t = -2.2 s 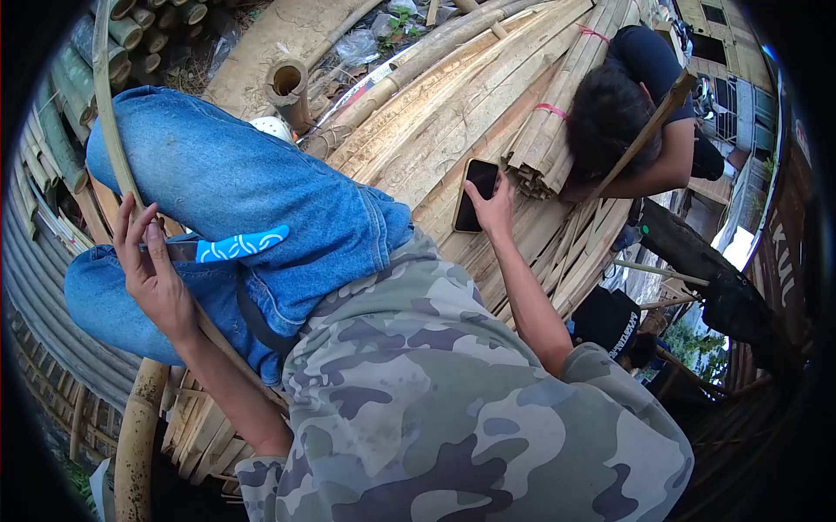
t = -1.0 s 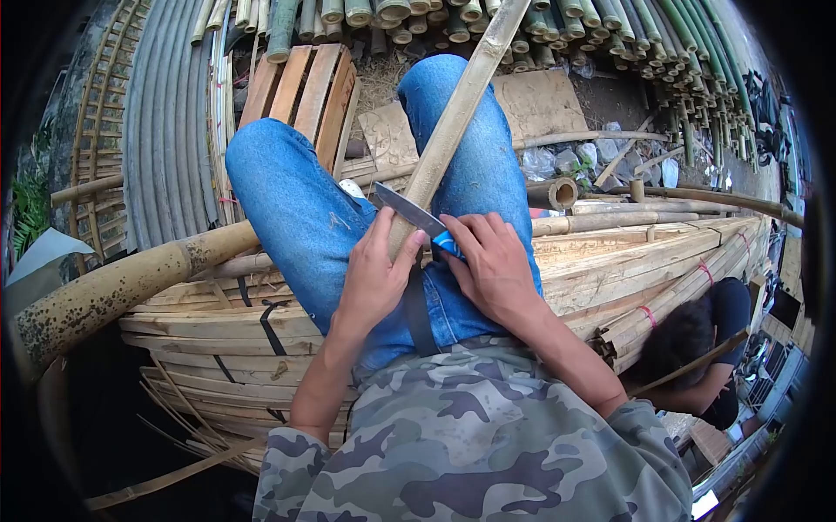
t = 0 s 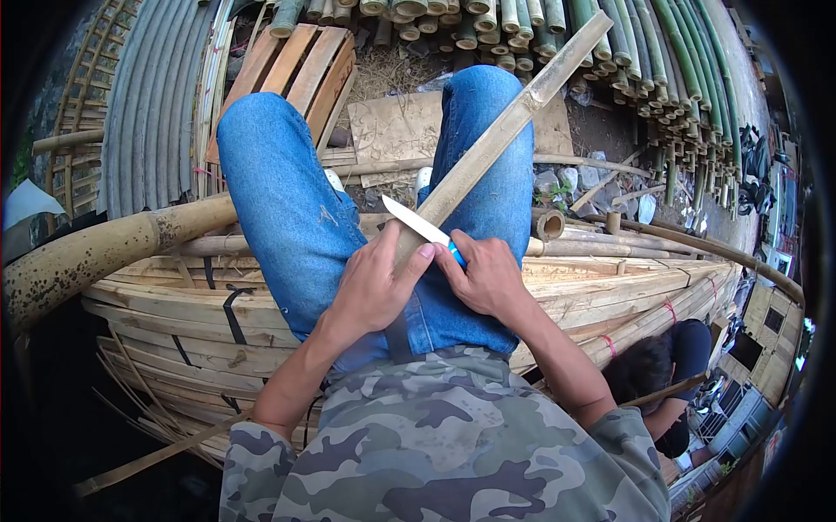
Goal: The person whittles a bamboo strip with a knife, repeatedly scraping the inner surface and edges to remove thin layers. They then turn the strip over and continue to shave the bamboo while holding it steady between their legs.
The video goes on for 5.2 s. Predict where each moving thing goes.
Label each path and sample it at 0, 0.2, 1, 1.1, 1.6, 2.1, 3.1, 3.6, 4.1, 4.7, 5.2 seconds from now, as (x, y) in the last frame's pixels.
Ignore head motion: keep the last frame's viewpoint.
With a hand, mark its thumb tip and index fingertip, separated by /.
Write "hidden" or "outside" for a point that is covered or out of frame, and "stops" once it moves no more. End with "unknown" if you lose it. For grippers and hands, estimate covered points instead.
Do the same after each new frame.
knife with blue patterned handle: (432, 234) (424, 240) (423, 236) (421, 243) (422, 232) (464, 177) (448, 220) (493, 171) (497, 178) (555, 116) (552, 127)
wide split bamboo strip: (415, 232) (402, 245) (403, 246) (401, 251) (402, 242) (401, 256) (424, 237) (425, 239) (404, 252) (407, 193) (384, 175)
left hand: (427, 244)/(411, 226) (421, 240)/(411, 220) (425, 236)/(416, 240) (422, 243)/(414, 248) (421, 235)/(417, 243) (425, 268)/(410, 244) (441, 241)/(419, 237) (435, 246)/(421, 241) (415, 275)/(384, 257) (383, 230)/(358, 210) (363, 222)/(340, 176)
right hand: (431, 249)/(458, 258) (424, 259)/(454, 263) (423, 253)/(452, 263) (422, 259)/(452, 267) (425, 249)/(455, 258) (460, 193)/(482, 218) (448, 235)/(477, 253) (485, 189)/(508, 217) (502, 181)/(514, 207) (571, 120)/(560, 139) (566, 134)/(558, 158)

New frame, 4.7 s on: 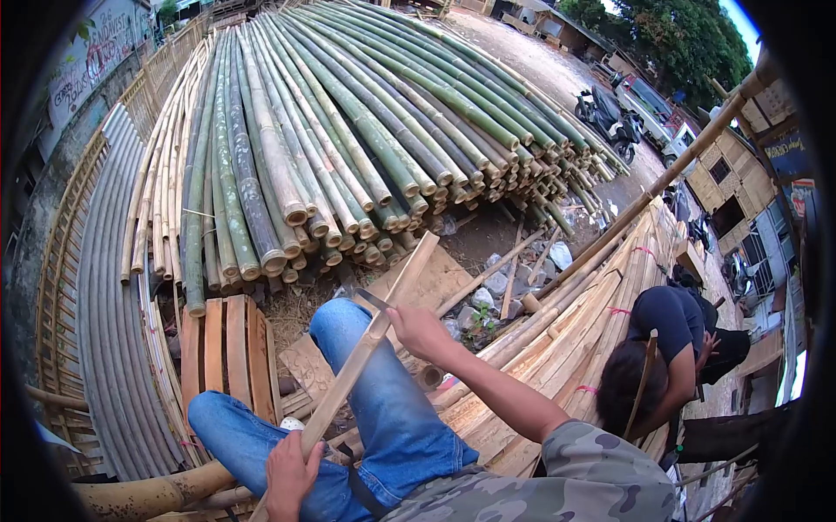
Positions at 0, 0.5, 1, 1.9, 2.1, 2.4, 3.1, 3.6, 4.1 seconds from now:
knife with blue patterned handle: (384, 307) (388, 314) (411, 292) (403, 294) (408, 294) (406, 293) (439, 259) (427, 272) (407, 289)
wide split bamboo strip: (323, 416) (298, 414) (304, 416) (289, 427) (295, 420) (297, 420) (300, 417) stops
left hand: (321, 444)/(300, 439) (301, 445)/(275, 425) (314, 423)/(294, 416) (311, 428)/(292, 423) (306, 425)/(283, 422) (306, 425)/(284, 421) (308, 423)/(287, 420) stops
right hand: (390, 305)/(399, 317) (395, 314)/(408, 329) (409, 297)/(420, 311) (406, 296)/(423, 318) (407, 296)/(422, 320) (407, 294)/(424, 318) (439, 261)/(447, 291) (431, 273)/(445, 298) (411, 290)/(425, 313)

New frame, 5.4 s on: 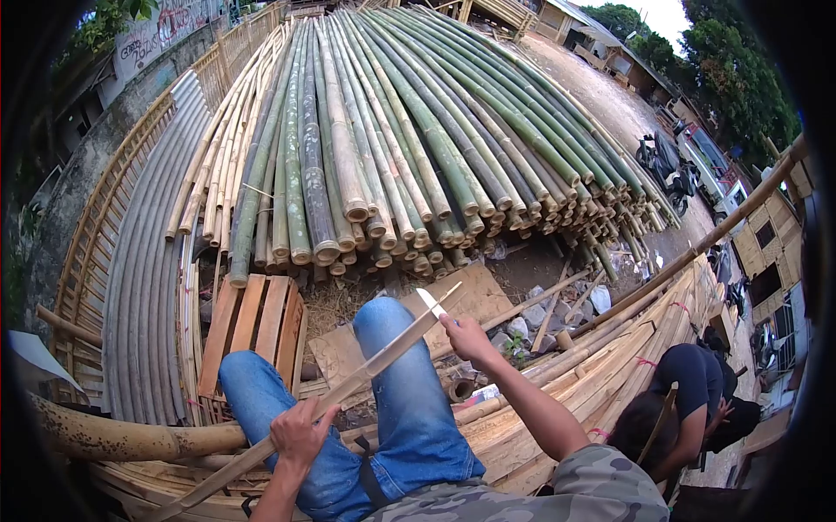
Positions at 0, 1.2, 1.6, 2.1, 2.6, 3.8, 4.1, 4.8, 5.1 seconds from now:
knife with blue patterned handle: (436, 309) (485, 279) (435, 310) (431, 312) (428, 317) (427, 311) (403, 321) (433, 313) (440, 316)
right hand: (441, 315)/(451, 335) (487, 281)/(491, 303) (441, 313)/(452, 333) (433, 315)/(446, 334) (435, 317)/(449, 335) (430, 313)/(444, 332) (425, 306)/(438, 325) (432, 317)/(447, 339) (442, 318)/(455, 342)

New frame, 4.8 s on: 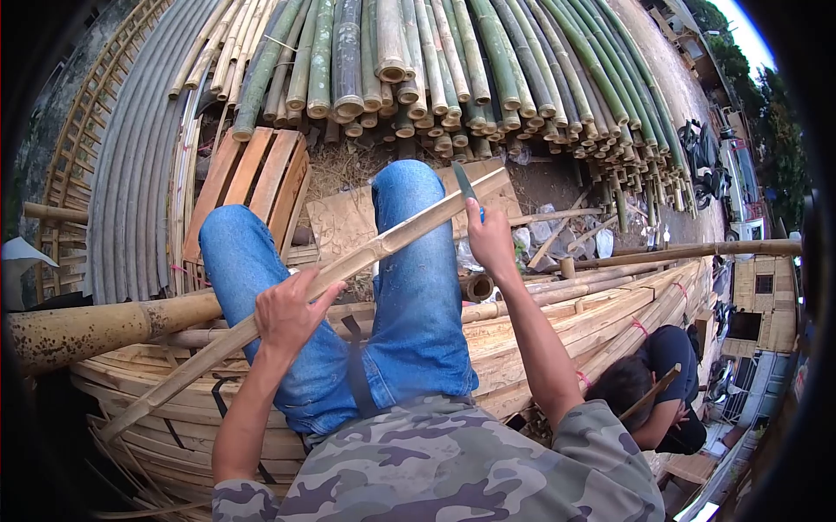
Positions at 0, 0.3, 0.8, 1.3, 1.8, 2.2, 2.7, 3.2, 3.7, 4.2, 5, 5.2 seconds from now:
knife with blue patterned handle: (469, 193) (475, 199) (498, 188) (496, 190) (507, 186) (482, 205) (476, 197) (477, 191) (528, 184) (525, 178) (514, 186) (509, 190)
wide split bamboo strip: (323, 278) (326, 277) (329, 275) (331, 274) (330, 276) (329, 275) (329, 276) (331, 276) (346, 273) (367, 261) stops
left hand: (342, 286)/(317, 275) (343, 286)/(318, 275) (341, 286)/(317, 271) (344, 285)/(319, 271) (341, 284)/(316, 274) (342, 283)/(317, 273) (343, 285)/(318, 273) (345, 282)/(321, 274) (361, 280)/(335, 271) (403, 260)/(374, 248) stops
right hand: (468, 197)/(475, 227) (477, 202)/(483, 233) (499, 190)/(497, 222) (492, 197)/(494, 231) (504, 191)/(501, 223) (484, 210)/(489, 242) (477, 200)/(480, 234) (476, 193)/(481, 223) (529, 186)/(530, 211) (524, 180)/(524, 205) (515, 190)/(516, 216) (510, 194)/(511, 222)

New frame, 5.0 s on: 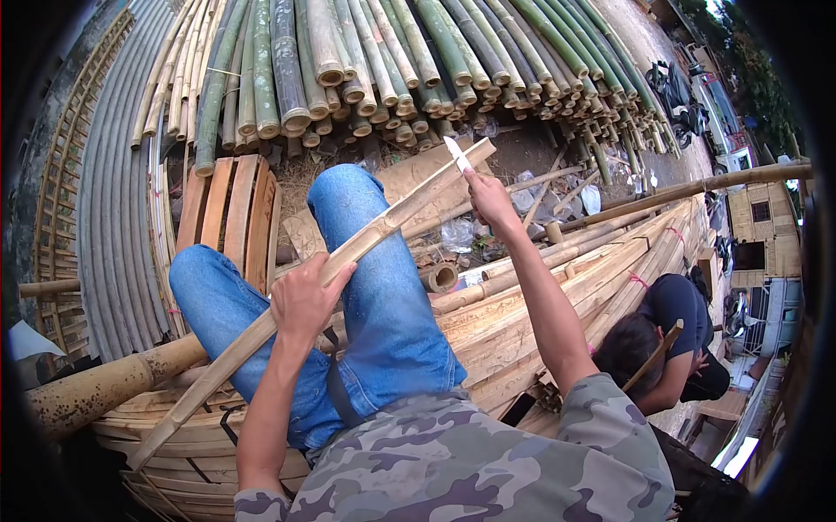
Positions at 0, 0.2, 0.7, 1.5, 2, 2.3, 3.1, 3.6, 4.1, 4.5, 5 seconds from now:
knife with blue patterned handle: (462, 163) (458, 169) (455, 178) (254, 205) (262, 187) (257, 188) (225, 241) (235, 213) (242, 219) (259, 211) (252, 224)
wide split bamboo strip: (327, 270) (326, 270) (324, 273) (221, 377) (215, 384) (221, 365) (215, 371) (231, 366) (235, 371) (247, 379) (227, 392)
thin bamboo strip: hidden hidden hidden outside outside outside outside hidden (133, 454) (166, 471) (204, 465)
left hand: (353, 267)/(327, 263) (351, 267)/(325, 264) (349, 270)/(322, 265) (229, 369)/(220, 380) (226, 355)/(215, 362) (251, 396)/(211, 372) unknown
right hand: (465, 167)/(472, 194) (460, 172)/(466, 201) (457, 184)/(465, 213) (260, 203)/(283, 214) (268, 188)/(283, 206) (252, 191)/(254, 184) (197, 240)/(193, 237) (210, 218)/(203, 214) (210, 217)/(204, 208) (234, 211)/(225, 205) (226, 225)/(222, 219)

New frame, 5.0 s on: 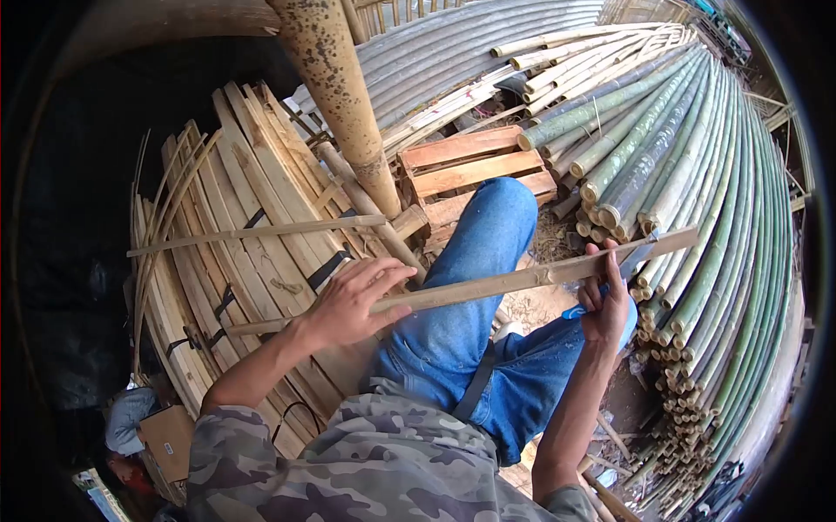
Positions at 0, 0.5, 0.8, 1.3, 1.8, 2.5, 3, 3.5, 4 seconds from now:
knife with blue patterned handle: (618, 274) (630, 280) (615, 291) (599, 297) (584, 310) (586, 320) (571, 325) (626, 342) (600, 336)
wide split bamboo strip: (464, 290) (521, 283) (516, 289) (486, 293) (483, 299) stops
left hand: (409, 308)/(413, 270) (493, 302)/(508, 276) (500, 301)/(505, 273) (488, 308)/(466, 290) (488, 312)/(473, 294) (494, 316)/(479, 297) stops
right hand: (614, 253)/(605, 240) (640, 281)/(628, 287) (614, 299)/(606, 308) (602, 302)/(585, 320) (589, 312)/(573, 330) (593, 323)/(576, 342) (591, 329)/(574, 347) (618, 340)/(601, 355) (604, 337)/(588, 352)

